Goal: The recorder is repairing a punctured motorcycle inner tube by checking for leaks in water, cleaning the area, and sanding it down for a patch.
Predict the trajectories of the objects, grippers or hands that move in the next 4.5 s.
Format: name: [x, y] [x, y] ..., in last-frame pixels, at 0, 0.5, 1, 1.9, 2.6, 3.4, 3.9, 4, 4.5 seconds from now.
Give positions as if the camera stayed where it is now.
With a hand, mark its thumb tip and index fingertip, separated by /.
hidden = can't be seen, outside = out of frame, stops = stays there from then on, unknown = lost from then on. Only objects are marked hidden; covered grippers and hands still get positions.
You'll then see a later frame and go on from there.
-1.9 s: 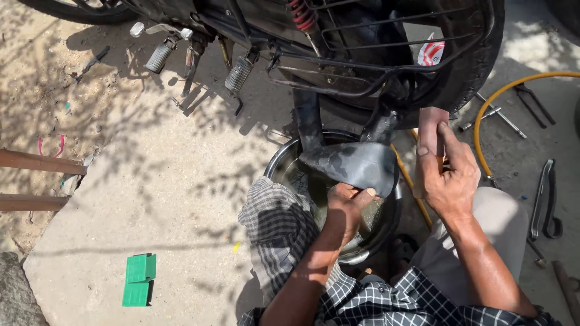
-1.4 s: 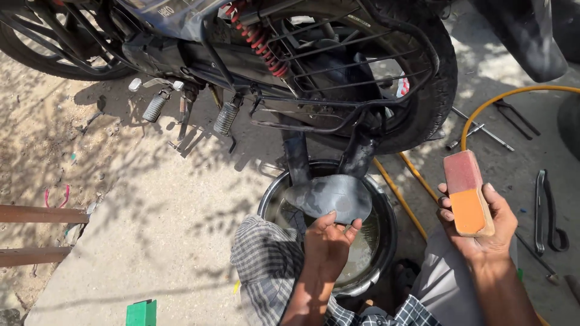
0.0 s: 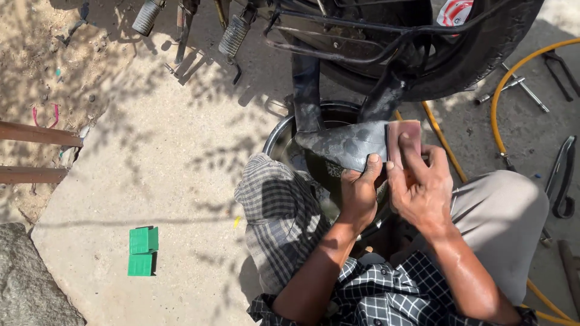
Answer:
red and orange sanding block: [404, 154] [429, 128] [417, 154] [395, 180] [418, 149] [417, 148] [392, 182] [400, 149] [408, 128]
left hand: [373, 161]/[383, 162] [366, 172]/[375, 174] [352, 151]/[363, 149] [357, 157]/[371, 163] [364, 156]/[375, 167] [362, 155]/[364, 178] [362, 158]/[368, 171] [367, 168]/[374, 178] [366, 160]/[364, 181]
right hand: [389, 174]/[403, 146] [405, 148]/[422, 119] [398, 164]/[416, 137] [386, 183]/[393, 157] [396, 165]/[411, 140] [394, 163]/[409, 139] [387, 181]/[396, 156] [389, 163]/[399, 137] [398, 145]/[412, 116]

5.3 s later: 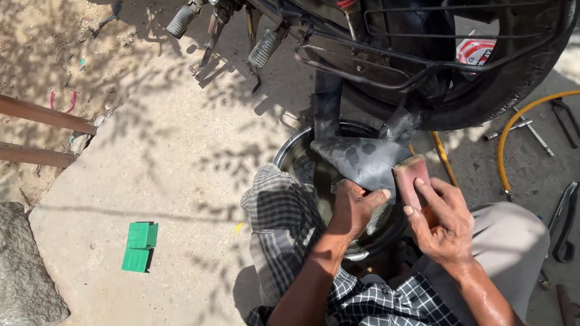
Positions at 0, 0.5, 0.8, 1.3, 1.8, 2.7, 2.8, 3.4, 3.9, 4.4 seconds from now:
black rubber inner tube: [362, 159] [365, 161] [369, 157] [369, 164] [366, 161] [367, 161] [376, 164] [373, 163] [377, 162] [381, 163]
red and orange sanding block: [416, 188] [416, 178] [440, 171] [418, 200] [416, 173] [421, 159] [448, 157] [421, 193] [445, 151] [463, 165]
left hand: [387, 194]/[387, 179] [391, 196]/[393, 184] [390, 193]/[392, 176] [391, 194]/[392, 176] [394, 196]/[396, 173] [399, 198]/[403, 182] [398, 195]/[405, 177] [397, 194]/[401, 189] [408, 200]/[409, 201] [412, 195]/[415, 196]
right hand: [409, 199]/[421, 173] [407, 189]/[419, 163] [421, 190]/[436, 164] [412, 201]/[425, 176] [408, 184]/[421, 159] [413, 175]/[431, 151] [427, 175]/[448, 149] [408, 199]/[423, 176] [431, 169]/[449, 146] [438, 172]/[457, 152]

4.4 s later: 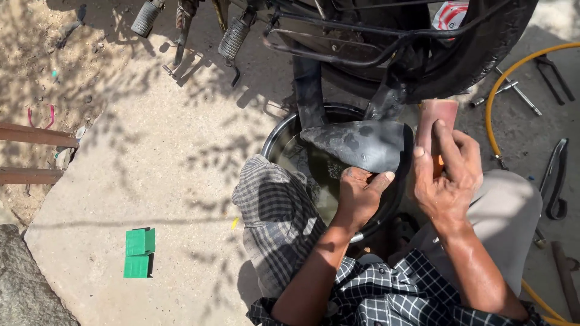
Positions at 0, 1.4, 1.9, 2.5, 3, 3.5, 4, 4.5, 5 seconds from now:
black rubber inner tube: [357, 145] [357, 150] [349, 153] [358, 158] [364, 157] [361, 154] [363, 154] [355, 149] [363, 158]
red and orange sanding block: [435, 138] [411, 150] [518, 163] [412, 180] [437, 131] [448, 142] [406, 193] [414, 156] [449, 129]
left hand: [391, 174]/[395, 174] [388, 186]/[391, 187] [348, 163]/[363, 157] [375, 165]/[381, 160] [385, 162]/[391, 152] [379, 161]/[385, 154] stops
right hand: [411, 148]/[427, 125] [402, 165]/[414, 141] [518, 158]/[492, 145] [395, 188]/[414, 161] [419, 149]/[438, 124] [420, 159]/[441, 134] [401, 191]/[417, 164] [401, 170]/[415, 144] [422, 147]/[446, 120]

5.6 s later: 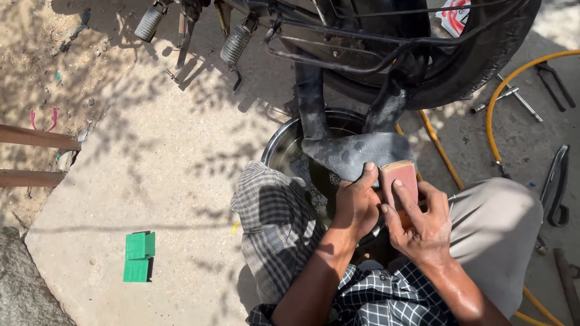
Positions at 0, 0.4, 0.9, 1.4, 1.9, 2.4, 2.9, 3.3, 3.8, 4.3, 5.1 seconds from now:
black rubber inner tube: [357, 154] [357, 149] [350, 150] [349, 152] [353, 159] [351, 153] [343, 148] [338, 149] [341, 154] [348, 155] [352, 150]
red and orange sanding block: [401, 193] [403, 192] [405, 164] [413, 136] [433, 148] [399, 186] [393, 147] [387, 148] [387, 133] [418, 154] [416, 146]
left hand: [368, 163]/[374, 152] [369, 157]/[384, 158] [375, 166]/[380, 163] [372, 162]/[383, 158] [357, 162]/[365, 161] [376, 186]/[371, 163] [380, 185]/[380, 164] [380, 184]/[379, 170] [379, 182]/[380, 171] [376, 182]/[374, 176] [380, 180]/[380, 176]
right hand: [392, 195]/[406, 170] [399, 189]/[415, 163] [391, 180]/[403, 155] [399, 153]/[412, 128] [418, 151]/[437, 124] [387, 195]/[400, 166] [389, 170]/[401, 141] [385, 170]/[395, 141] [380, 158]/[389, 128] [395, 171]/[404, 142] [397, 166]/[402, 137]

